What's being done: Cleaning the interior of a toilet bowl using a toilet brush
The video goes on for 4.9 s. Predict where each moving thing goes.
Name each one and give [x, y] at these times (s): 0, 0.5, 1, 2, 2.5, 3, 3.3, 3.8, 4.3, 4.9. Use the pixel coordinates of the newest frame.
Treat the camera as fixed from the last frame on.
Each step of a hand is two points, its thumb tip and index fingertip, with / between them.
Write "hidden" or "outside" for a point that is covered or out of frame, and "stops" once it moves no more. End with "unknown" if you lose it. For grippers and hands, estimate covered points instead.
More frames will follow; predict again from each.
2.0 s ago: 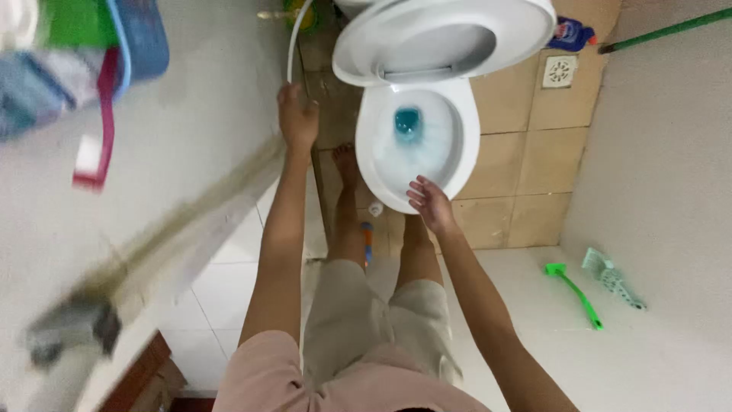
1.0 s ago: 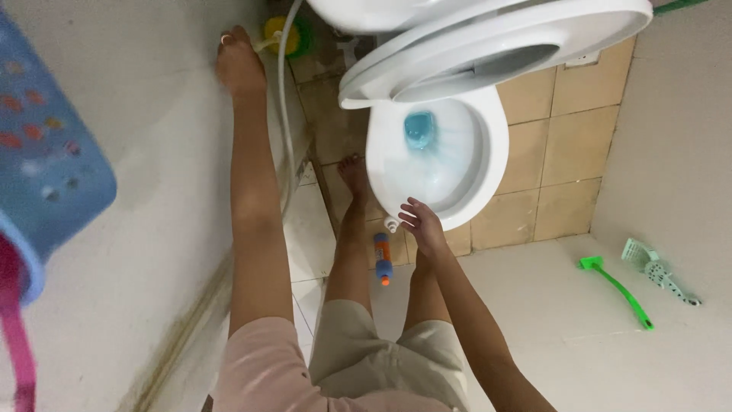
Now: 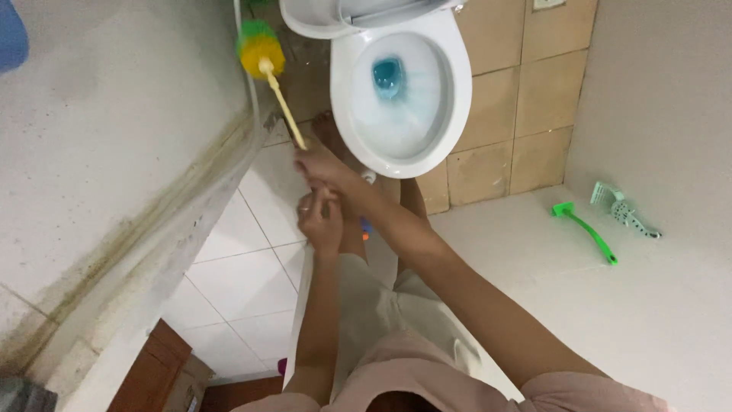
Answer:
yellow and green toilet brush: [280, 98] [398, 138] [372, 109] [394, 157] [385, 129] [378, 86] [390, 135] [375, 89] [375, 100] [395, 157]
left hand: [326, 191]/[326, 185] [368, 184]/[353, 173] [357, 136]/[332, 122] [343, 140]/[333, 111] [339, 139]/[336, 110] [342, 141]/[336, 111] [339, 128]/[335, 105] [332, 98]/[336, 125] [342, 126]/[331, 95] [349, 132]/[328, 91]
right hand: [296, 151]/[298, 138] [433, 186]/[425, 166] [384, 152]/[383, 127] [425, 197]/[413, 172] [417, 159]/[407, 141] [391, 129]/[386, 103] [426, 170]/[413, 146] [388, 131]/[386, 104] [393, 139]/[390, 117] [422, 192]/[413, 171]

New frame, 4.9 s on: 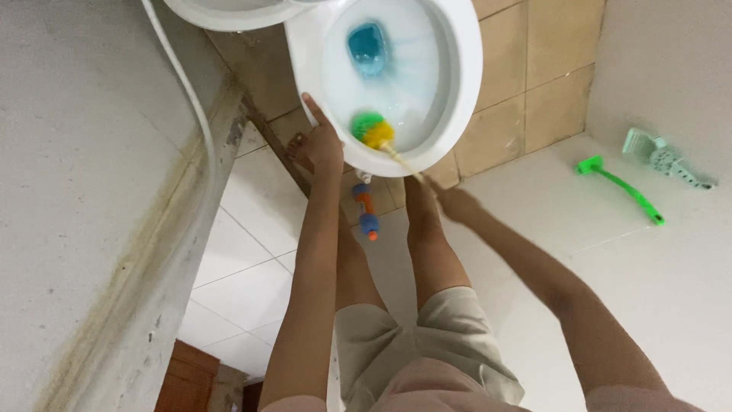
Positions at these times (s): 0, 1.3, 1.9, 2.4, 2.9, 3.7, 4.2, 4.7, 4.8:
yellow and green toilet brush: [399, 160] [390, 56] [429, 84] [392, 66] [383, 46] [427, 154] [427, 153] [422, 149] [441, 116]
right hand: [440, 200]/[425, 175] [384, 60]/[385, 56] [432, 114]/[429, 108] [406, 94]/[408, 77] [406, 92]/[402, 65] [460, 186]/[446, 172] [452, 193]/[447, 186] [450, 187]/[453, 188] [472, 147]/[474, 146]

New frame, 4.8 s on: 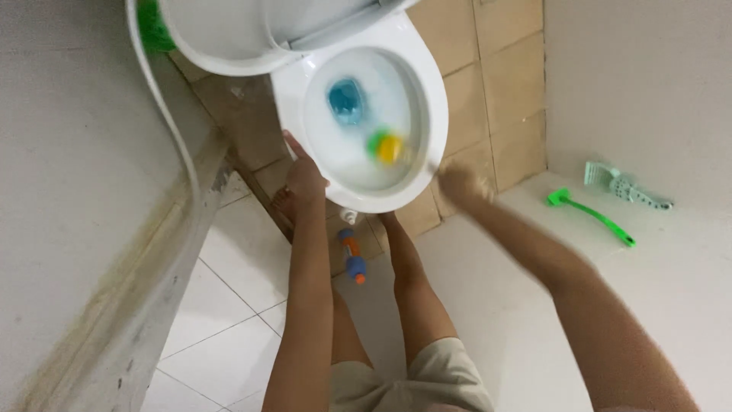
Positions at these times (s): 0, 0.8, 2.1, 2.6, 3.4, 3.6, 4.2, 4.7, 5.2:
yellow and green toilet brush: [416, 160] [406, 107] [337, 123] [344, 120] [399, 142] [378, 120] [418, 170] [386, 138] [371, 142]
left hand: [327, 187]/[282, 140] [321, 190]/[279, 143] [318, 192]/[276, 145] [321, 194]/[280, 156] [328, 187]/[279, 146] stops
right hand: [448, 186]/[449, 186] [446, 137]/[420, 115] [338, 153]/[342, 136] [352, 135]/[348, 128] [414, 174]/[411, 160] [395, 142]/[389, 127] [460, 183]/[435, 172] [421, 164]/[398, 148] [388, 180]/[383, 150]

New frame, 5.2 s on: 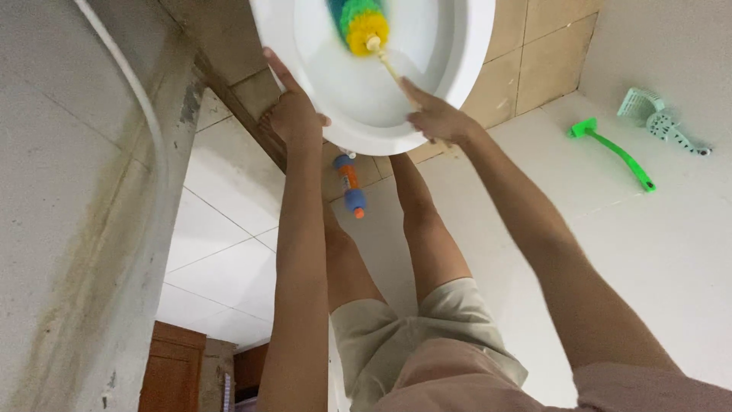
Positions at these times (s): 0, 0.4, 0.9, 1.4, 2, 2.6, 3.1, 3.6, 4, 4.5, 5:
yellow and green toilet brush: [387, 64] [424, 56] [393, 43] [398, 91] [350, 64] [376, 128] [385, 121] [361, 55] [364, 58] [345, 69] [381, 33]
right hand: [406, 120]/[402, 76] [483, 108]/[464, 68] [436, 98]/[414, 43] [478, 152]/[442, 119] [399, 131]/[391, 99] [447, 184]/[410, 150] [472, 153]/[436, 134] [406, 111]/[394, 79] [410, 116]/[395, 85] [378, 142]/[373, 104] [392, 95]/[391, 46]

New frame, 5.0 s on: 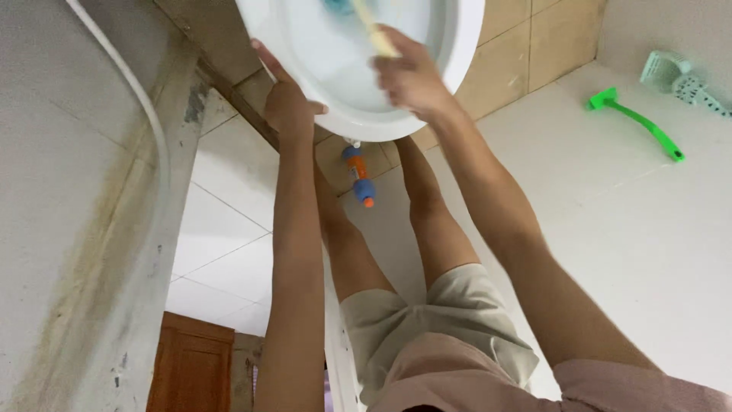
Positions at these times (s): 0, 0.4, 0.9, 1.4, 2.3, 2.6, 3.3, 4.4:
yellow and green toilet brush: [364, 14] [386, 6] [406, 15] [422, 22] [410, 126] [445, 65] [443, 39] [346, 17]
left hand: [325, 106]/[252, 49] [322, 107]/[249, 52] [323, 104]/[278, 93] [324, 100]/[270, 67] [323, 100]/[258, 49] [321, 96]/[260, 54] [326, 102]/[282, 82] [320, 108]/[253, 53]
right hand: [380, 77]/[377, 26] [401, 65]/[397, 38] [503, 10]/outside [490, 64]/[467, 43] [469, 168]/[435, 137] [506, 93]/[498, 87] [504, 91]/[476, 66] [385, 80]/[375, 54]

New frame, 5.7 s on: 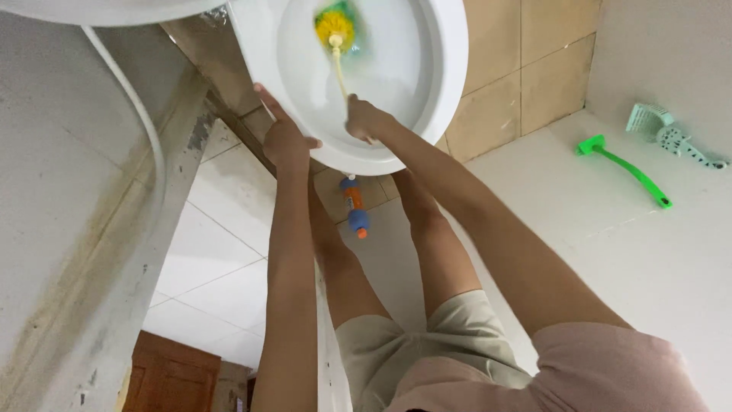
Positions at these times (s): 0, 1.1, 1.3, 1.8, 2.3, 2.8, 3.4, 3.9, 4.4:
yellow and green toilet brush: [339, 64] [334, 51] [342, 50] [369, 52] [370, 79] [361, 55] [405, 66] [364, 71] [356, 55]
left hand: [324, 147]/[263, 102] [314, 144]/[256, 92] [315, 145]/[253, 92] [315, 146]/[253, 93] [321, 145]/[258, 95] [316, 146]/[253, 91] [315, 145]/[249, 92] [315, 145]/[252, 91] [321, 140]/[255, 89]
right hand: [356, 131]/[356, 108] [344, 92]/[348, 91] [347, 88]/[360, 85] [392, 111]/[387, 115] [388, 139]/[389, 146] [388, 114]/[390, 120] [415, 152]/[408, 152] [405, 112]/[390, 89] [410, 112]/[380, 81]

